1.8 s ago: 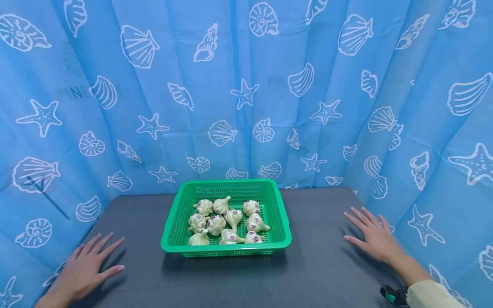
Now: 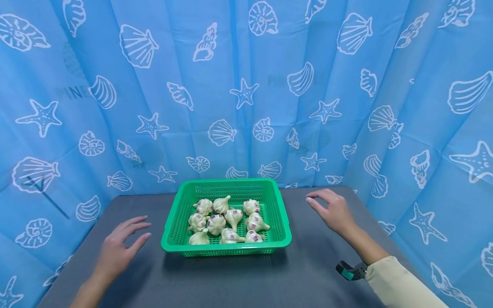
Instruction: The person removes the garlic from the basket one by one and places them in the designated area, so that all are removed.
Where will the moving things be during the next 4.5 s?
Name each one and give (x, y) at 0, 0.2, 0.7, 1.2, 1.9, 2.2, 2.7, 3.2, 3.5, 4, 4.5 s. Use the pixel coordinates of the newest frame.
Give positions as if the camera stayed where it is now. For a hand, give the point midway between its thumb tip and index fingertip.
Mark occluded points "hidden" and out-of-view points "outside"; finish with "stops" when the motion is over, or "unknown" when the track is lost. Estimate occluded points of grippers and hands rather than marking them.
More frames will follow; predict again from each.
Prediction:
white garlic bulb: (256, 222) (256, 222) (256, 222) (256, 222) (256, 222) (256, 222) (256, 222) (250, 223) (248, 223) (249, 220) (249, 213)
left hand: (155, 230) (158, 230) (164, 226) (171, 225) (175, 225) stops
right hand: (312, 199) (307, 195) (287, 187) (270, 184) (250, 194) (247, 202) (245, 215) (245, 221) (244, 223) (244, 219) (246, 214)

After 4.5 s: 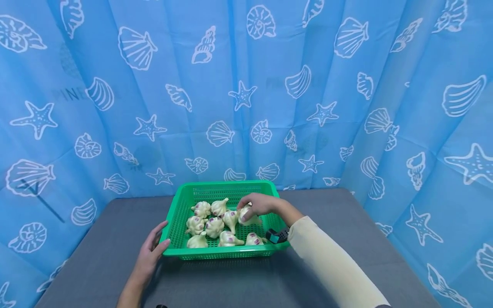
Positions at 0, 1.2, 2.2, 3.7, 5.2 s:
white garlic bulb: (247, 215) (270, 201) (294, 192) (295, 206) (290, 198)
right hand: (244, 216) (269, 202) (294, 190) (298, 203) (302, 204)

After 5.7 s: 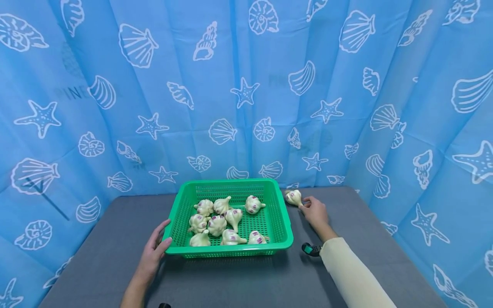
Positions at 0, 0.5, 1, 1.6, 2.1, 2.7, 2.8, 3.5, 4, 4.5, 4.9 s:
right hand: (307, 204) (308, 196) (302, 182) (279, 164) (264, 167) (254, 183) (254, 186) (250, 206) (250, 212) (250, 205) (255, 197)

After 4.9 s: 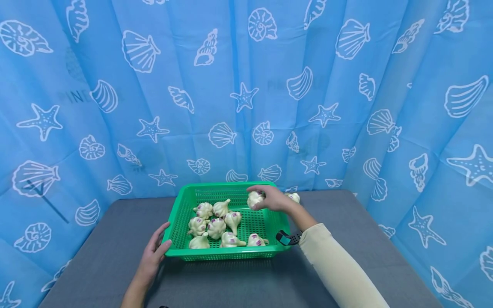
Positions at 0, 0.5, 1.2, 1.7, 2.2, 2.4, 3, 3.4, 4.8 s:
white garlic bulb: (256, 199) (269, 195) (301, 198) (313, 208) (317, 210) (317, 209) (313, 204) (310, 200) (309, 199)
right hand: (254, 199) (269, 193) (303, 196) (316, 207) (323, 209) (322, 208) (324, 205) (322, 207) (321, 210)

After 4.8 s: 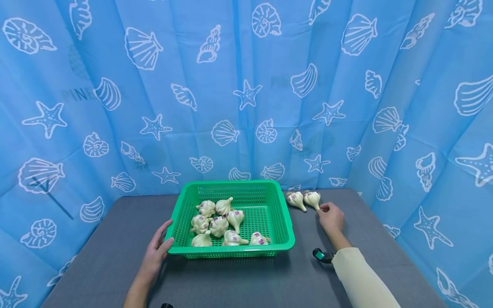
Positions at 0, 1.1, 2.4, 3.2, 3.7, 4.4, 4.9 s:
white garlic bulb: (258, 240) (258, 240) (258, 240) (258, 240) (260, 239) (260, 221) (269, 200)
right hand: (325, 209) (304, 196) (255, 219) (255, 242) (259, 242) (260, 221) (270, 200)

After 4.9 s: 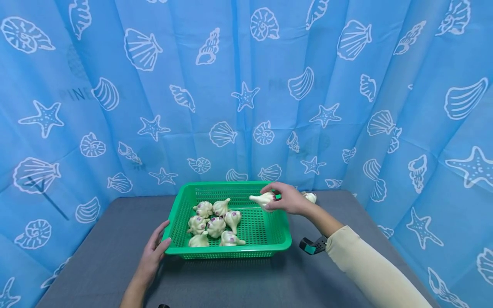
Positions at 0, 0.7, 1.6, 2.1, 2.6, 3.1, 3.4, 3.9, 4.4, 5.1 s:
white garlic bulb: (267, 200) (297, 193) (328, 215) (332, 214) (331, 208) (332, 208) (332, 208) (328, 203) stops
right hand: (268, 201) (297, 193) (328, 215) (333, 214) (336, 208) (341, 210) (342, 210) (336, 206) (336, 207) (334, 200)

